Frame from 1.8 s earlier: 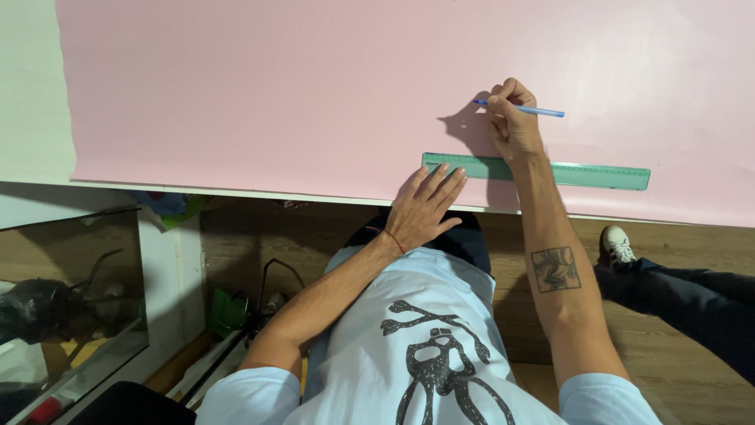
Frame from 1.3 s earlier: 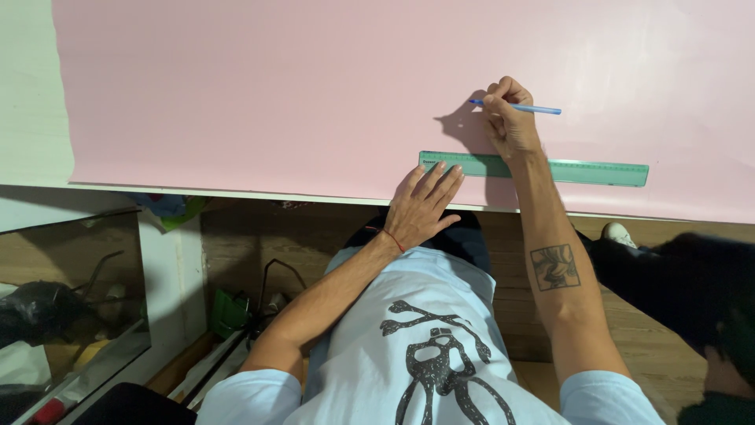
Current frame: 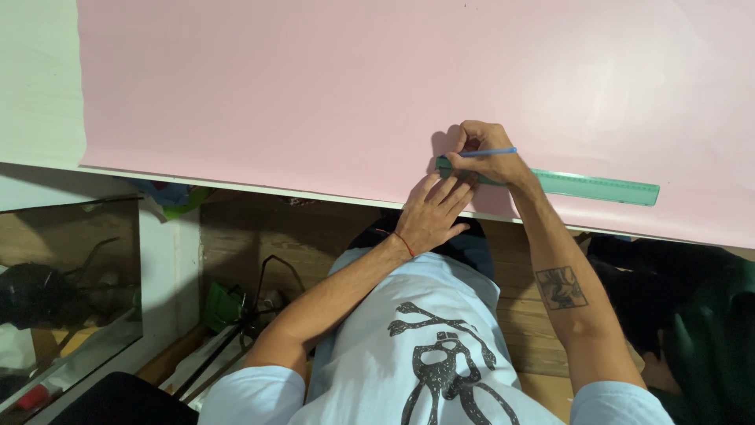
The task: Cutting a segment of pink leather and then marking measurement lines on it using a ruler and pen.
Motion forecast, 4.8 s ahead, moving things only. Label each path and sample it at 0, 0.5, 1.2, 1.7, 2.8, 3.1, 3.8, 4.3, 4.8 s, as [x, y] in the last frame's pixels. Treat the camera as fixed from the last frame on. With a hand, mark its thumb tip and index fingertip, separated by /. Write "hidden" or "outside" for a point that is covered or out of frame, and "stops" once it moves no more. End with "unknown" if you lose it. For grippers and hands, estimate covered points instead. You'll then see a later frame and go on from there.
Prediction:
green plastic ruler: [549, 182] [548, 184] [375, 114] [419, 96] [430, 83] [433, 82] [428, 83] stops
blue ballpoint pen: [481, 152] [480, 154] [579, 144] [558, 163] [549, 163] [551, 163] [548, 154] outside [481, 6]
left hand: [467, 228]/[470, 190] [467, 230]/[473, 189] [366, 132]/[325, 68] [418, 126]/[426, 33] [421, 124]/[436, 29] [425, 121]/[439, 27] [423, 122]/[434, 27] [422, 126]/[433, 34] [422, 126]/[432, 35]
right hand: [448, 157]/[461, 155] [448, 158]/[462, 156] [545, 131]/[559, 139] [527, 148]/[539, 158] [520, 145]/[531, 153] [521, 144]/[532, 151] [517, 137]/[528, 145] outside outside

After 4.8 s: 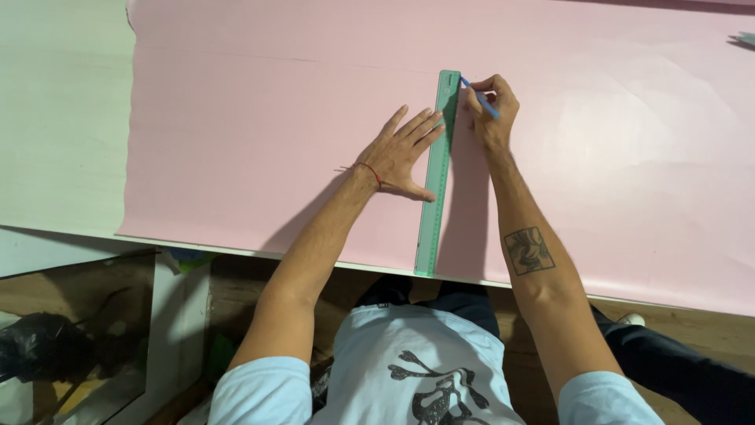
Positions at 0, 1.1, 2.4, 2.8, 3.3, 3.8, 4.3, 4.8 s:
green plastic ruler: [438, 172] [337, 161] [356, 140] [362, 137] [364, 136] [385, 147] [409, 161] [407, 157]
blue ballpoint pen: [481, 99] [521, 305] [452, 205] [458, 199] [459, 197] [441, 166] [345, 129] [340, 133]
left hand: [434, 206]/[439, 126] [316, 192]/[291, 158] [311, 184]/[303, 142] [314, 181]/[305, 139] [314, 179]/[307, 137] [338, 199]/[326, 151] [362, 219]/[348, 176] [362, 220]/[349, 181]
right hand: [471, 84]/[474, 89] [515, 277]/[507, 266] [444, 183]/[452, 161] [449, 178]/[459, 154] [451, 176]/[462, 154] [430, 143]/[429, 141] [317, 139]/[329, 134] [312, 138]/[325, 135]

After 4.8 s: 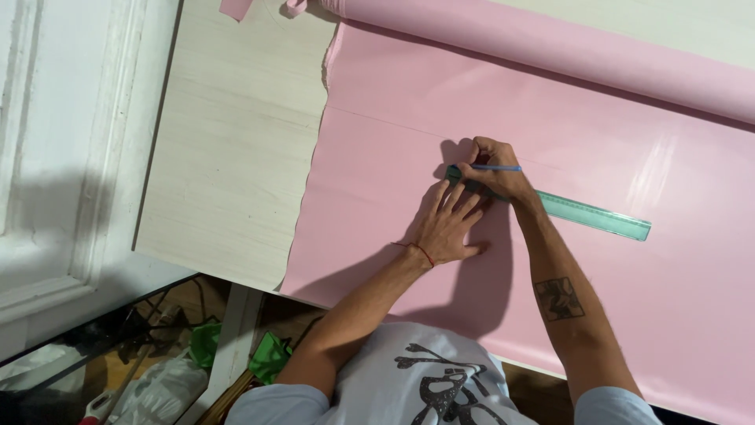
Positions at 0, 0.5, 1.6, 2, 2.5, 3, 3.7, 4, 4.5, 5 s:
green plastic ruler: [549, 203] [549, 203] [542, 194] [543, 194] [545, 196] [544, 196] [538, 205] [522, 263] [492, 260] [493, 243]
blue ballpoint pen: [491, 168] [492, 166] [517, 139] [493, 154] [486, 160] [486, 160] [592, 182] [716, 254] [601, 334] [589, 320]
left hand: [485, 251]/[477, 211] [487, 250]/[478, 211] [490, 243]/[485, 191] [491, 244]/[481, 197] [492, 242]/[481, 200] [493, 243]/[479, 203] [484, 251]/[480, 204] [470, 306]/[469, 256] [449, 303]/[445, 258] [442, 284]/[439, 239]
right hand: [460, 166]/[475, 166] [461, 165]/[474, 165] [488, 131]/[500, 137] [466, 152]/[478, 154] [456, 159]/[470, 159] [457, 157]/[471, 158] [567, 159]/[580, 163] [699, 219]/[706, 230] [587, 294]/[597, 288] [570, 289]/[585, 279]

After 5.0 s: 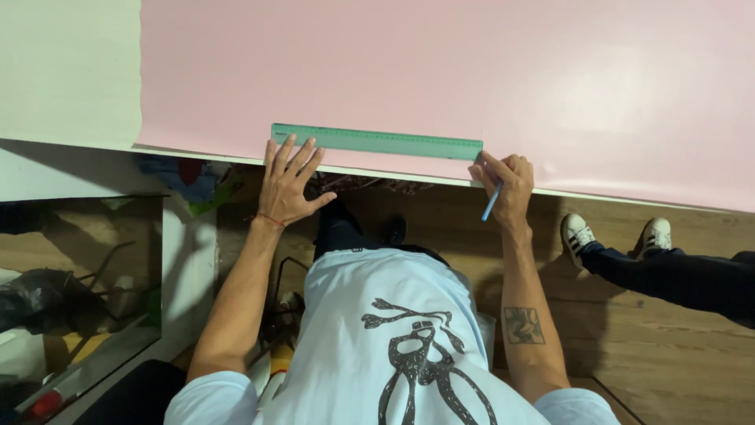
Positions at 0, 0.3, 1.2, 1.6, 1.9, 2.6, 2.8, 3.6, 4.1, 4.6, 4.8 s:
green plastic ruler: [377, 142] [380, 144] [390, 157] [421, 179] [423, 167] [423, 170] [423, 171] [418, 176] stops
blue ballpoint pen: [494, 197] [495, 199] [501, 174] [360, 142] [356, 144] [354, 149] [354, 149] [367, 123] [373, 120] [366, 131] [354, 157]
left hand: [337, 198]/[322, 152] [337, 199]/[324, 152] [354, 209]/[333, 164] [384, 228]/[362, 187] [387, 223]/[367, 188] [383, 222]/[365, 190] [384, 222]/[365, 190] [384, 222]/[365, 186] [383, 220]/[360, 185] [384, 220]/[361, 187] [385, 220]/[362, 191]
right hand: [471, 170]/[483, 155] [472, 169]/[483, 158] [473, 138]/[463, 142] [333, 154]/[341, 147] [327, 156]/[341, 150] [324, 162]/[337, 157] [326, 162]/[340, 157] [335, 123]/[346, 123] [343, 118]/[350, 118] [337, 134]/[341, 133] [328, 164]/[336, 161]

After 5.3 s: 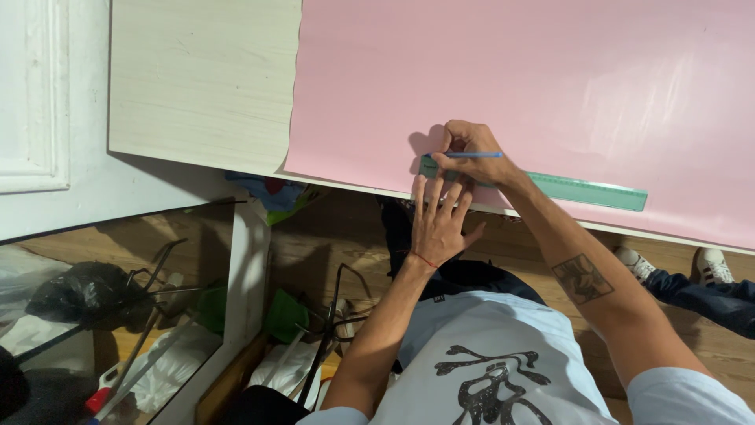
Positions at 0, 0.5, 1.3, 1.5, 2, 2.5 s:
green plastic ruler: [534, 183] [535, 184] [390, 169] [415, 144] [457, 103] [458, 106]
blue ballpoint pen: [466, 155] [467, 154] [514, 127] [528, 146] [536, 156] [532, 159]
left hand: [484, 221]/[469, 187] [485, 222]/[467, 189] [402, 164]/[361, 111] [427, 151]/[411, 73] [440, 157]/[458, 60] [440, 160]/[460, 62]
right hand: [435, 156]/[449, 154] [435, 154]/[450, 152] [486, 116]/[496, 124] [502, 133]/[511, 142] [516, 139]/[524, 147] [511, 140]/[519, 150]

